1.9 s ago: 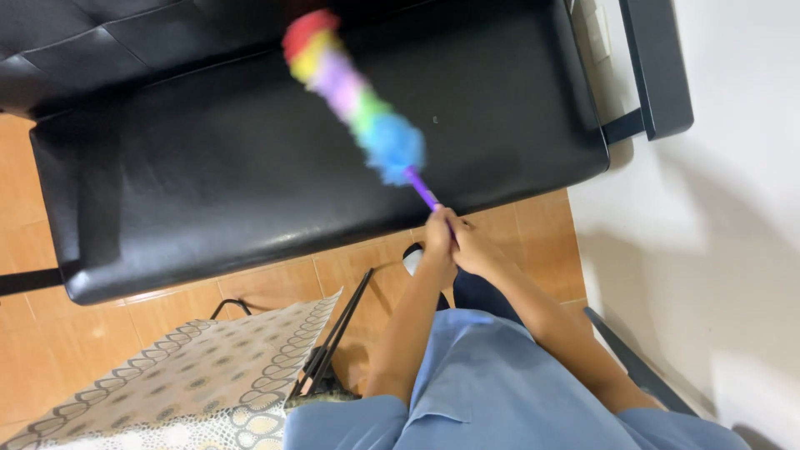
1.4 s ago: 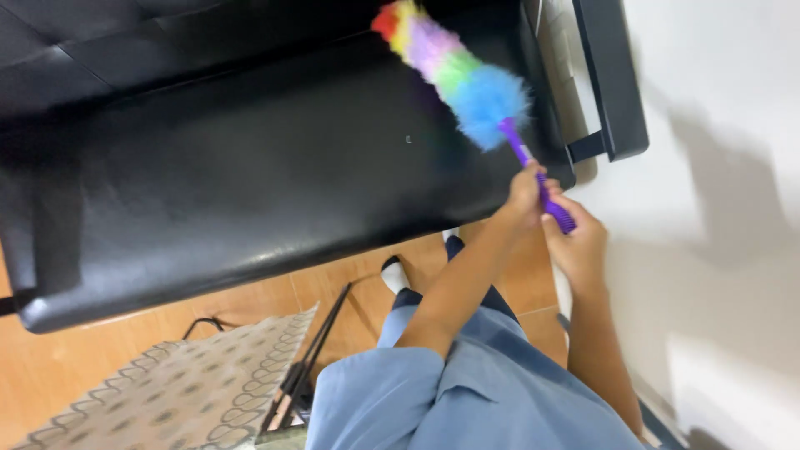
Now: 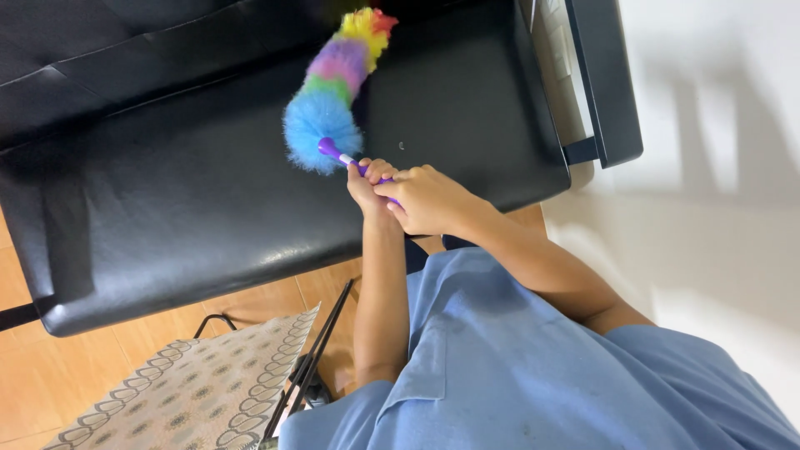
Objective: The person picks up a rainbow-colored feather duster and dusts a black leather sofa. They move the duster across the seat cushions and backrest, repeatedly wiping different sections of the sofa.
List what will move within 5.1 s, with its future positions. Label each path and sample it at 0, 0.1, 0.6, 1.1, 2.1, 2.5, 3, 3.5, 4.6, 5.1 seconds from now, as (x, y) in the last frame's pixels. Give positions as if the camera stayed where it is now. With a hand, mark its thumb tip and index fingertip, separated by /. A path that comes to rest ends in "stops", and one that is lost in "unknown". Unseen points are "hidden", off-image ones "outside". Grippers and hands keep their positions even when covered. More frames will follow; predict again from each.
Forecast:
rainbow feather duster: (322, 106) (331, 111) (324, 142) (445, 92) (370, 180) (479, 149) (565, 173) (534, 121) (515, 108) (367, 216)
left hand: (352, 162)/(365, 167) (353, 165)/(366, 170) (374, 188)/(394, 190) (514, 150)/(527, 162) (452, 270)/(458, 277) (494, 265)/(493, 274) (561, 299)/(559, 313) (536, 234)/(535, 239) (533, 232)/(531, 236) (461, 283)/(471, 288)
right hand: (392, 211)/(379, 195) (393, 215)/(382, 201) (429, 233)/(416, 214) (541, 218)/(533, 195) (458, 298)/(456, 290) (491, 292)/(490, 287) (555, 329)/(552, 328) (539, 255)/(541, 252) (533, 254)/(530, 255) (477, 310)/(479, 303)

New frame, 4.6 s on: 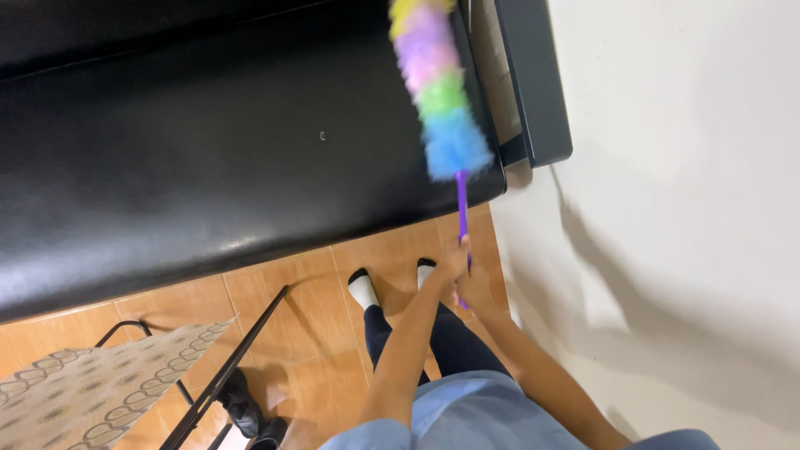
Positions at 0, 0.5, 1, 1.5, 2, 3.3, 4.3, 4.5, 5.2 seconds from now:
rainbow feather duster: (444, 103) (281, 214) (397, 185) (361, 178) (255, 240) (307, 184) (420, 126) (317, 115) (237, 145)
left hand: (465, 239)/(466, 244) (389, 293)/(400, 299) (404, 309)/(412, 315) (425, 297)/(428, 297) (385, 302)/(400, 302) (405, 279)/(418, 289) (431, 247)/(442, 266) (379, 223)/(399, 233) (334, 241)/(352, 245)
right hand: (457, 262)/(457, 263) (398, 324)/(403, 316) (390, 340)/(393, 339) (419, 332)/(419, 329) (389, 331)/(390, 323) (407, 317)/(408, 321) (415, 288)/(415, 289) (372, 263)/(372, 262) (318, 269)/(323, 273)

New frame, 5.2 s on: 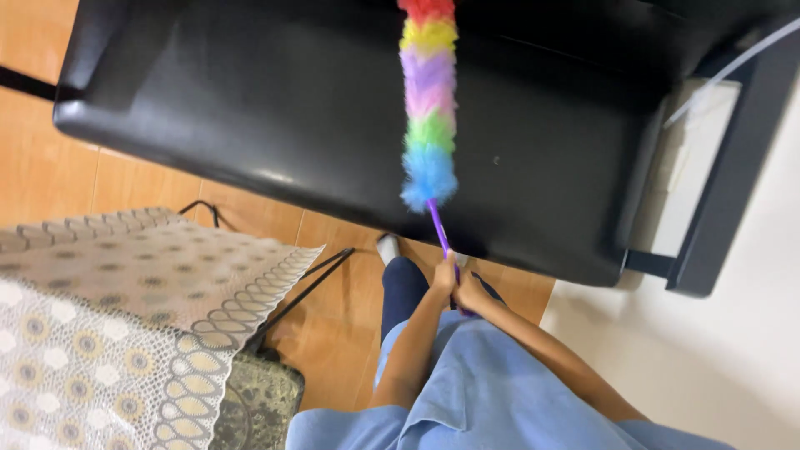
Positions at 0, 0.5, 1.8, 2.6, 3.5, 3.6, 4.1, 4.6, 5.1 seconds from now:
rainbow feather duster: (430, 135) (346, 109) (310, 215) (266, 199) (497, 242) (559, 272) (463, 247) (472, 252) (539, 264)
left hand: (450, 249)/(459, 260) (386, 224)/(400, 239) (418, 228)/(437, 228) (392, 258)/(404, 261) (484, 367)/(476, 374) (494, 378)/(485, 377) (459, 372)/(453, 378) (443, 369)/(442, 371) (478, 373)/(468, 374)
right hand: (448, 274)/(447, 278) (370, 239)/(372, 233) (420, 236)/(428, 239) (397, 282)/(395, 273) (469, 388)/(473, 378) (472, 398)/(481, 384) (445, 400)/(449, 394) (438, 398)/(440, 391) (461, 393)/(455, 393)

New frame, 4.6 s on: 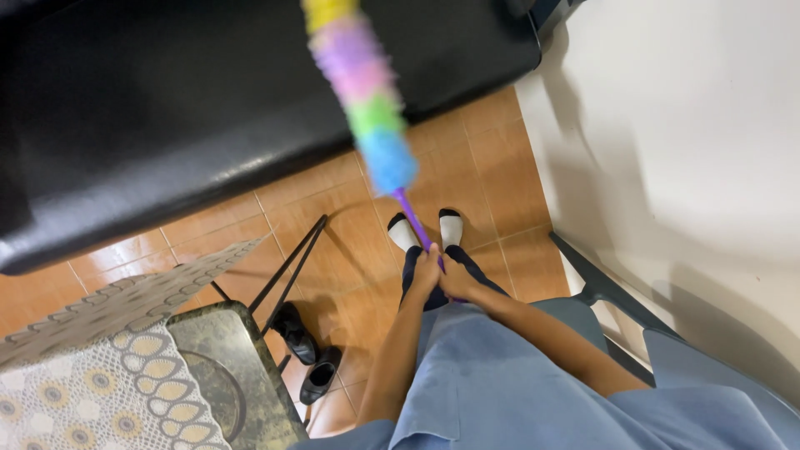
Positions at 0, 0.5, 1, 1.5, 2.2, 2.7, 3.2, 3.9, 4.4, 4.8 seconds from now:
rainbow feather duster: (375, 119) (436, 79) (243, 148) (143, 91) outside outside outside outside outside outside
left hand: (434, 245)/(439, 249) (463, 224)/(462, 235) (384, 192)/(399, 205) (301, 144)/(319, 153) outside (156, 56)/(180, 56) outside (202, 9)/(219, 17) (247, 1)/(260, 16) (201, 10)/(219, 15)
right hand: (435, 267)/(438, 262) (450, 248)/(448, 253) (393, 212)/(400, 223) (290, 152)/(300, 166) outside outside outside (186, 18)/(198, 20) (238, 26)/(242, 23) (205, 38)/(218, 54)

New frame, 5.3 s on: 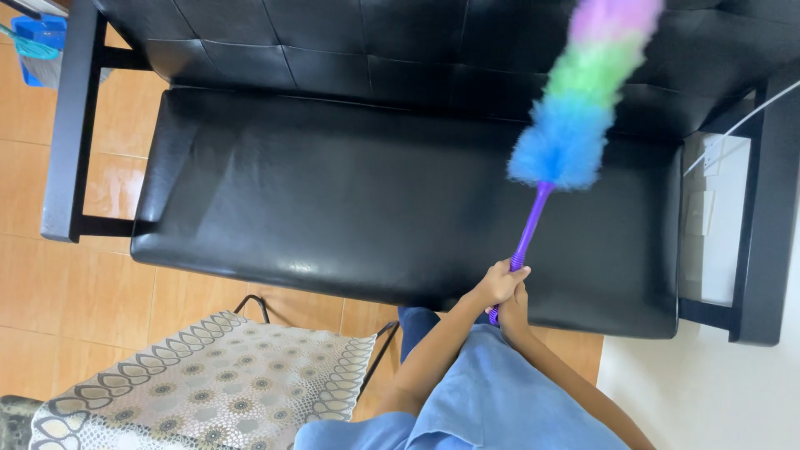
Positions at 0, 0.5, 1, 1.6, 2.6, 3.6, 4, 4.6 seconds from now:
rainbow feather duster: (588, 81) (556, 72) (448, 79) (443, 88) (403, 190) (504, 227) (605, 238) (540, 253)
left hand: (525, 264)/(520, 272) (513, 264)/(509, 274) (498, 258)/(500, 268) (494, 254)/(500, 265) (460, 293)/(467, 305) (513, 331)/(522, 333) (561, 339)/(560, 348) (541, 361)/(540, 370)
right hand: (504, 274)/(496, 274) (490, 275)/(485, 281) (487, 275)/(480, 274) (483, 274)/(481, 272) (456, 312)/(458, 332) (519, 358)/(514, 352) (568, 373)/(562, 374) (547, 399)/(539, 403)

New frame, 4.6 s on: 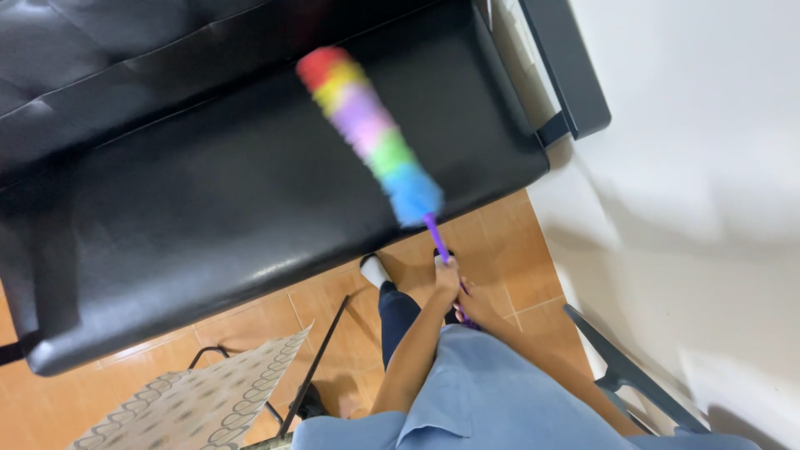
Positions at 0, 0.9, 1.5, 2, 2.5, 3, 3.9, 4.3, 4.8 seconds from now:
rainbow feather duster: (391, 159) (465, 149) (444, 159) (571, 143) (541, 12) (566, 172) (626, 148) (539, 155) (330, 237)
left hand: (452, 254)/(459, 263) (451, 257)/(453, 269) (500, 286)/(502, 296) (582, 278)/(583, 291) (542, 152)/(542, 168) (561, 304)/(559, 310) (565, 325)/(558, 334) (523, 297)/(520, 306) (418, 302)/(426, 307)
right hand: (457, 282)/(455, 290) (440, 285)/(438, 289) (500, 323)/(498, 321) (584, 317)/(579, 311) (546, 178)/(538, 187) (553, 333)/(561, 321) (538, 348)/(544, 339) (508, 326)/(509, 316) (432, 327)/(438, 320)

